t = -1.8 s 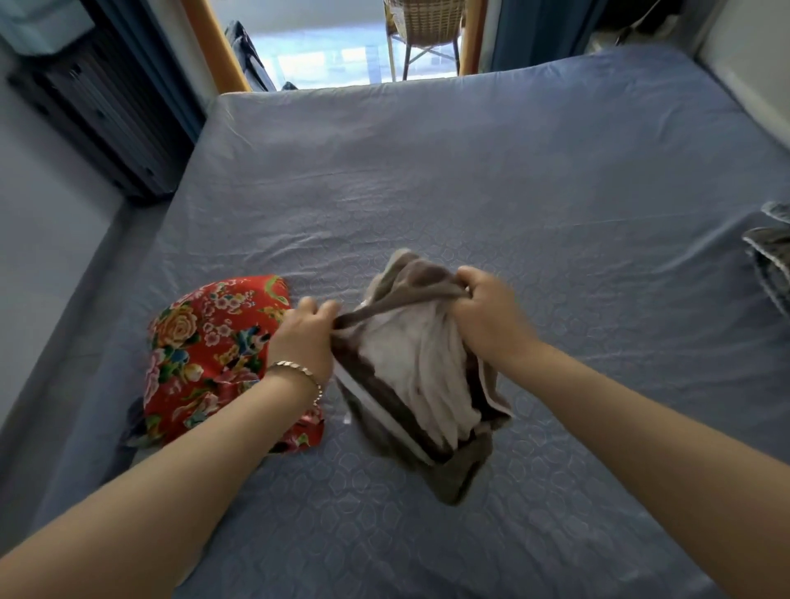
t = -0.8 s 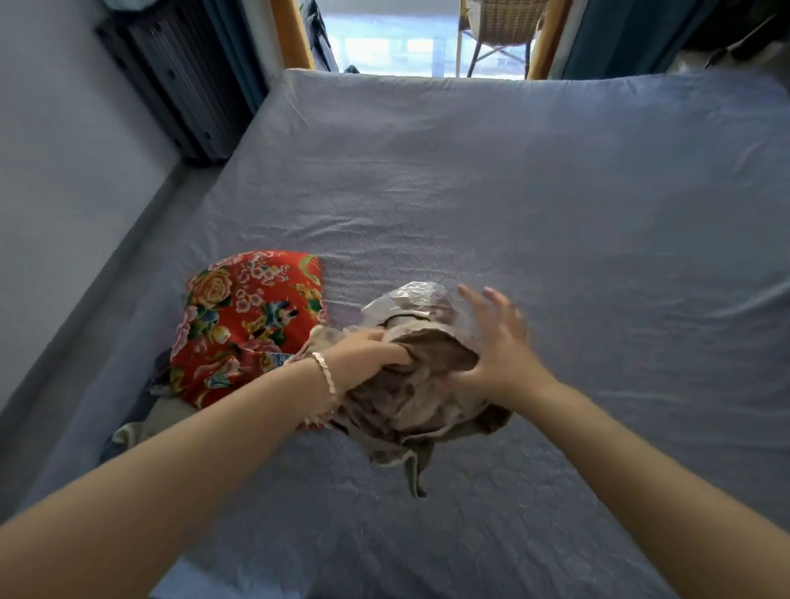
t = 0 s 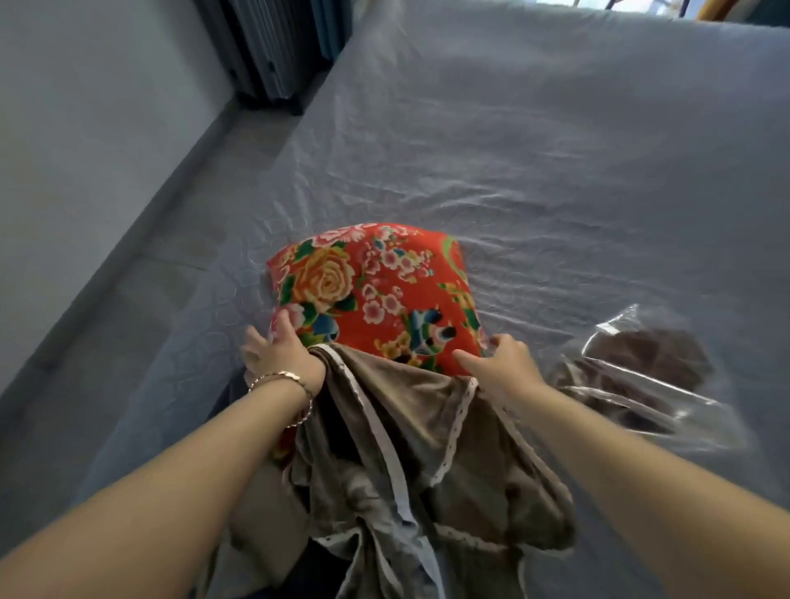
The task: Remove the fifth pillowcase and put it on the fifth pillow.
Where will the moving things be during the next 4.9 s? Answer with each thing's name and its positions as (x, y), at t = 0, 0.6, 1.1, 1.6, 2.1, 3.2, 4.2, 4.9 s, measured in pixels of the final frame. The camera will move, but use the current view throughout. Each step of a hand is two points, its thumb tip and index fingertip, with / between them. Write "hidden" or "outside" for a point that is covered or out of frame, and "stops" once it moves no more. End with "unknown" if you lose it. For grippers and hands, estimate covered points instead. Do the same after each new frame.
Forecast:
brown plaid pillowcase: (426, 475) (417, 445) (409, 479) (402, 578) (731, 474) (633, 513) outside (719, 527)
red floral pillow: (377, 303) (363, 286) (380, 287) outside outside outside outside outside
left hand: (304, 348)/(279, 311) (353, 358)/(351, 342) (359, 366)/(378, 375) (440, 385)/(419, 394) (712, 497)/(656, 480) (640, 551)/(629, 500) outside (775, 557)/(688, 496)
right hand: (448, 349)/(480, 345) (341, 293)/(395, 312) (418, 329)/(433, 323) outside outside outside outside outside

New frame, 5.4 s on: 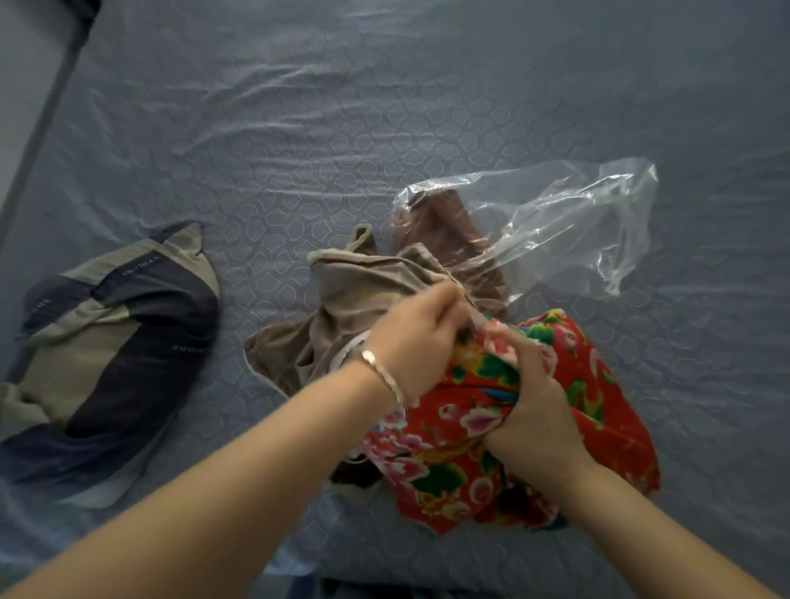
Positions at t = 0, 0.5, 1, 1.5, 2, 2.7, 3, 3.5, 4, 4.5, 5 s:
brown plaid pillowcase: (346, 309) (394, 302) (407, 273) (361, 289) (373, 279) (289, 331) (282, 327) (265, 322) (286, 322) (313, 336) (346, 335)
red floral pillow: (506, 426) (479, 417) (492, 389) (489, 360) (493, 375) (448, 374) (428, 371) (419, 364) (441, 373) (475, 416) (480, 423)
left hand: (469, 299)/(466, 318) (314, 379)/(322, 362) (341, 377)/(327, 354) (372, 351)/(385, 342) (355, 334)/(357, 325) (318, 427)/(284, 357) (308, 413)/(283, 350) (276, 414)/(267, 325) (277, 405)/(265, 366) (403, 343)/(414, 339) (361, 416)/(350, 367)
right hand: (456, 409)/(471, 322) (493, 347)/(508, 299) (528, 326)/(549, 280) (419, 399)/(454, 284) (443, 333)/(479, 295) (361, 367)/(350, 330) (312, 415)/(311, 390) (296, 385)/(290, 352) (324, 418)/(312, 384) (419, 356)/(442, 291) (420, 355)/(428, 328)

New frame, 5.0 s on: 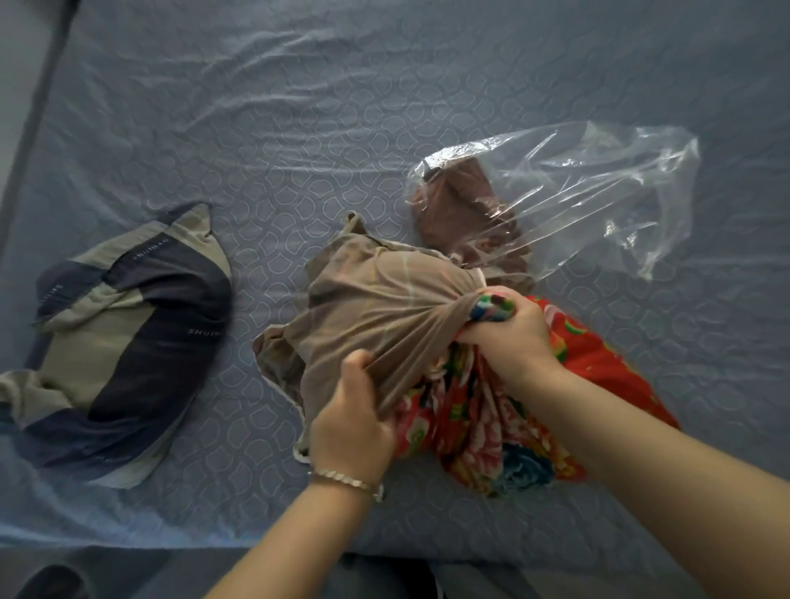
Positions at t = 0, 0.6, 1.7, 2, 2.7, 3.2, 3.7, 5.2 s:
brown plaid pillowcase: (370, 315) (453, 285) (483, 321) (500, 339) (507, 343) (490, 376) (501, 339) (515, 328)
red floral pillow: (512, 401) (509, 468) (526, 497) (530, 509) (530, 503) (600, 511) (523, 497) (534, 491)
left hand: (388, 397)/(375, 348) (409, 418)/(409, 404) (454, 329)/(438, 332) (470, 388)/(441, 383) (522, 299)/(484, 282) (461, 317)/(455, 319) (479, 302)/(464, 293) (498, 284)/(473, 290)
right hand: (446, 334)/(456, 306) (540, 346)/(545, 332) (559, 323)/(573, 321) (551, 330)/(563, 326) (559, 337)/(569, 361) (568, 269)/(564, 312) (589, 372)/(589, 401) (628, 304)/(642, 335)

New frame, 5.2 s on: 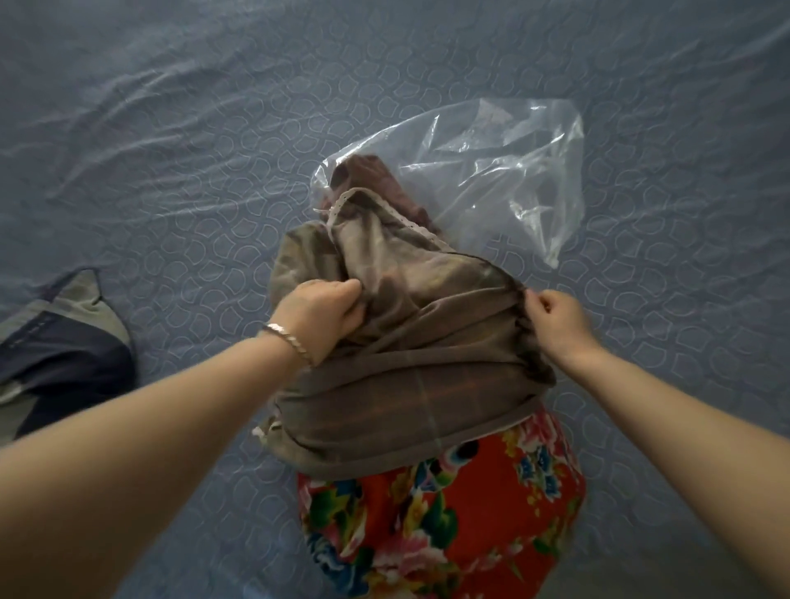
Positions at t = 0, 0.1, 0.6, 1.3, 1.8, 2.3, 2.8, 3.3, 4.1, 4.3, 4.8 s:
brown plaid pillowcase: (407, 340) (402, 346) (410, 319) (376, 324) (363, 321) (412, 326) (400, 331) (409, 306) (363, 299) (358, 283) (318, 289)
red floral pillow: (444, 513) (446, 513) (435, 492) (413, 518) (416, 497) (416, 506) (424, 488) (418, 484) (398, 485) (389, 495) (378, 488)
left hand: (370, 301)/(352, 311) (350, 292)/(329, 297) (364, 381)/(345, 369) (348, 388)/(341, 384) (310, 425)/(290, 409) (387, 296)/(372, 286) (352, 311)/(338, 322) (353, 275)/(348, 269) (302, 381)/(280, 385) (271, 384)/(277, 371) (300, 362)/(308, 352)
right hand: (523, 287)/(536, 318) (528, 298)/(540, 327) (529, 346)/(539, 353) (426, 406)/(432, 369) (479, 331)/(466, 331) (500, 431)/(476, 416) (502, 333)/(498, 341) (531, 408)/(535, 407) (394, 432)/(406, 433) (443, 400)/(411, 388) (370, 435)/(368, 404)

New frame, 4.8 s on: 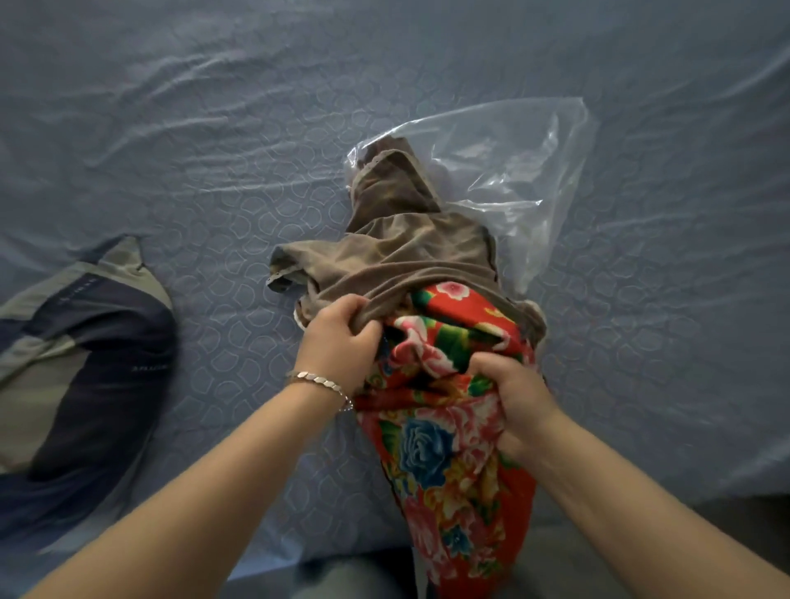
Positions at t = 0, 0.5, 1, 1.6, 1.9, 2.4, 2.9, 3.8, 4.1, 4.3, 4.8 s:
brown plaid pillowcase: (401, 253) (425, 274) (428, 314) (417, 321) (412, 316) (360, 308) (551, 206) (550, 257) (540, 260) (542, 264) (532, 266)
red floral pillow: (451, 420) (469, 469) (495, 505) (449, 505) (500, 455) (433, 497) (556, 393) (556, 417) (544, 419) (551, 412) (543, 424)
left hand: (379, 316)/(389, 307) (464, 349)/(443, 369) (479, 438)/(478, 439) (364, 408)/(369, 416) (371, 333)/(345, 346) (354, 280)/(335, 292) (555, 282)/(546, 248) (496, 232)/(481, 205) (498, 214)/(480, 219) (499, 224)/(477, 224) (465, 250)/(448, 257)
right hand: (451, 372)/(434, 356) (438, 427)/(442, 349) (501, 396)/(501, 386) (488, 429)/(498, 403) (376, 455)/(450, 388) (438, 371)/(451, 366) (686, 315)/(678, 305) (581, 345)/(597, 355) (564, 241)/(575, 226) (571, 253)/(579, 252) (598, 273)/(602, 271)

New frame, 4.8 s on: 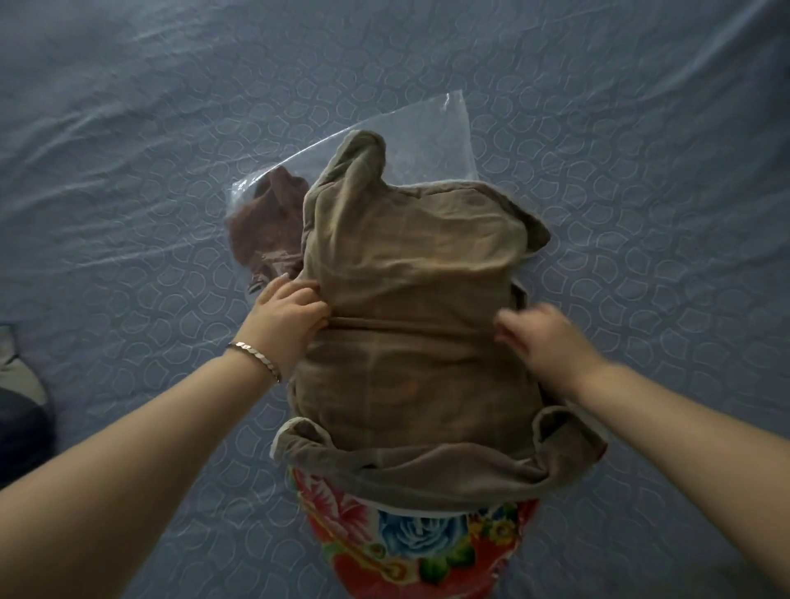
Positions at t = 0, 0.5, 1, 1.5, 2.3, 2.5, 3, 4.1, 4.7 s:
brown plaid pillowcase: (413, 333) (437, 352) (422, 335) (406, 340) (399, 341) (403, 339) (388, 342) (346, 342) (375, 346)
red floral pillow: (413, 543) (425, 523) (460, 512) (409, 539) (399, 544) (402, 540) (389, 536) (373, 560) (405, 573)
left hand: (329, 325)/(320, 329) (441, 250)/(428, 232) (316, 179)/(303, 181) (317, 350)/(311, 349) (297, 292)/(292, 289) (296, 280)/(291, 275) (269, 322)/(273, 337) (286, 371)/(282, 375) (347, 429)/(336, 403)
right hand: (491, 335)/(497, 331) (532, 347)/(539, 337) (528, 353)/(528, 396) (448, 345)/(465, 309) (422, 361)/(432, 360) (426, 364)/(436, 367) (408, 349)/(421, 347) (341, 381)/(354, 383) (459, 419)/(473, 399)

